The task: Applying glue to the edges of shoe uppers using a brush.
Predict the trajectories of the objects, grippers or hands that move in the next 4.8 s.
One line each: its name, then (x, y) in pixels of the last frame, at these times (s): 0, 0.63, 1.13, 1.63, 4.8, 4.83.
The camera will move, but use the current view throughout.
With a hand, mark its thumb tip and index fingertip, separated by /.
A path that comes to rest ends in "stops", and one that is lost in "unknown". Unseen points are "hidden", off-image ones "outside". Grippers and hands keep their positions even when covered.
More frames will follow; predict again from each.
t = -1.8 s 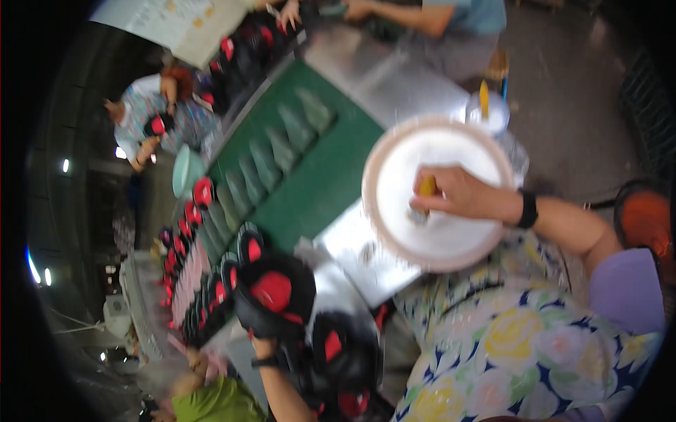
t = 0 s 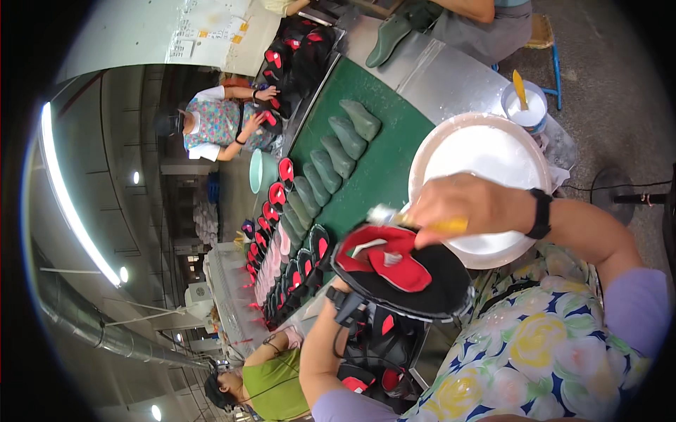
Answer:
yellow-handled glue brush: (417, 222) (452, 181) (442, 171) (463, 172) (520, 183) (519, 182)
black shoe upper with red lining: (399, 272) (392, 260) (391, 244) (366, 203) (318, 248) (318, 248)
left hand: (384, 257)/(385, 236) (382, 244)/(382, 228) (373, 224)/(374, 199) (335, 206)/(319, 183) (317, 76)/(335, 66) (320, 71)/(333, 64)
right hand: (424, 244)/(426, 226) (445, 194)/(454, 182) (442, 184)/(449, 168) (453, 178)/(463, 163) (519, 175)/(523, 171) (519, 172)/(522, 168)

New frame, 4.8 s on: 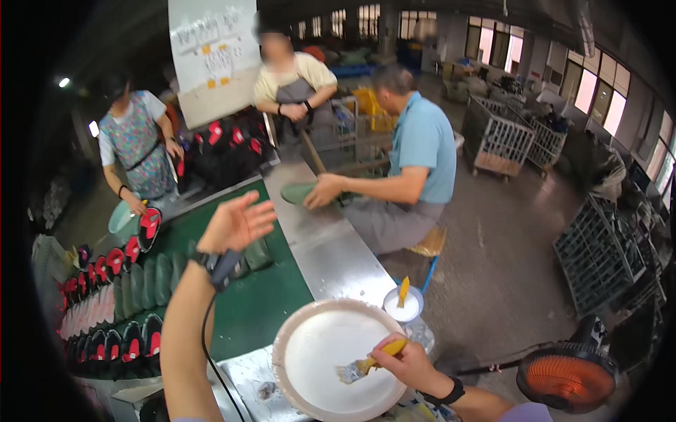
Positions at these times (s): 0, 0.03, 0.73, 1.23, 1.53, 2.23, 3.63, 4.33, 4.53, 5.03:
yellow-handled glue brush: (372, 361) (371, 360) (346, 362) (351, 356) (353, 364) (317, 382) (325, 335) (300, 357) (324, 357) (329, 340)
black shoe upper with red lining: hidden hidden hidden (174, 400) (220, 396) (186, 384) (226, 317) (264, 399) (237, 382) (250, 388)
left hand: (246, 200)/(261, 200) (250, 197)/(259, 196) outside outside/(185, 403) (206, 420)/(202, 405) (172, 384)/(171, 363) (208, 326)/(201, 297) (249, 385)/(256, 372) (221, 368)/(222, 357) (248, 361)/(255, 356)
right hand: (373, 355)/(376, 352) (373, 353)/(375, 350) (348, 358)/(349, 354) (349, 352)/(350, 351) (353, 359)/(355, 356) (319, 390)/(321, 380) (321, 328)/(330, 327) (298, 368)/(306, 357) (316, 364)/(324, 354) (332, 341)/(339, 332)

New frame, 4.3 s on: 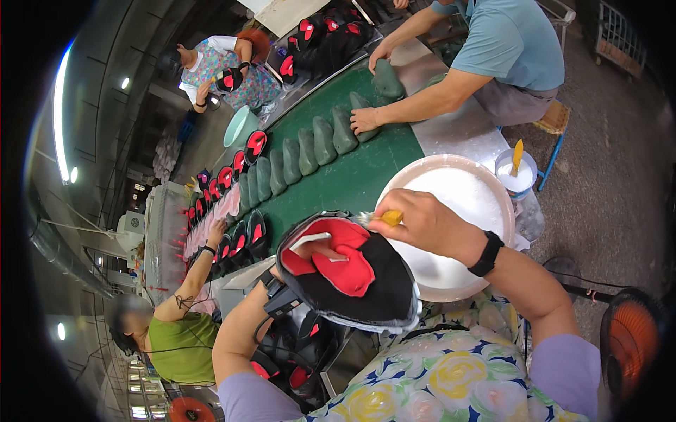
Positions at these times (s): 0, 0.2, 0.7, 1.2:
yellow-handled glue brush: (380, 218) (413, 223) (411, 198) (431, 187)
black shoe upper with red lining: (346, 270) (324, 251) (337, 258) (335, 223)
left hand: (333, 254)/(344, 240) (309, 238)/(311, 226) (339, 229)/(348, 224) (320, 192)/(325, 172)
right hand: (376, 232)/(387, 219) (403, 231)/(414, 221) (413, 199)/(424, 190) (417, 187)/(436, 176)

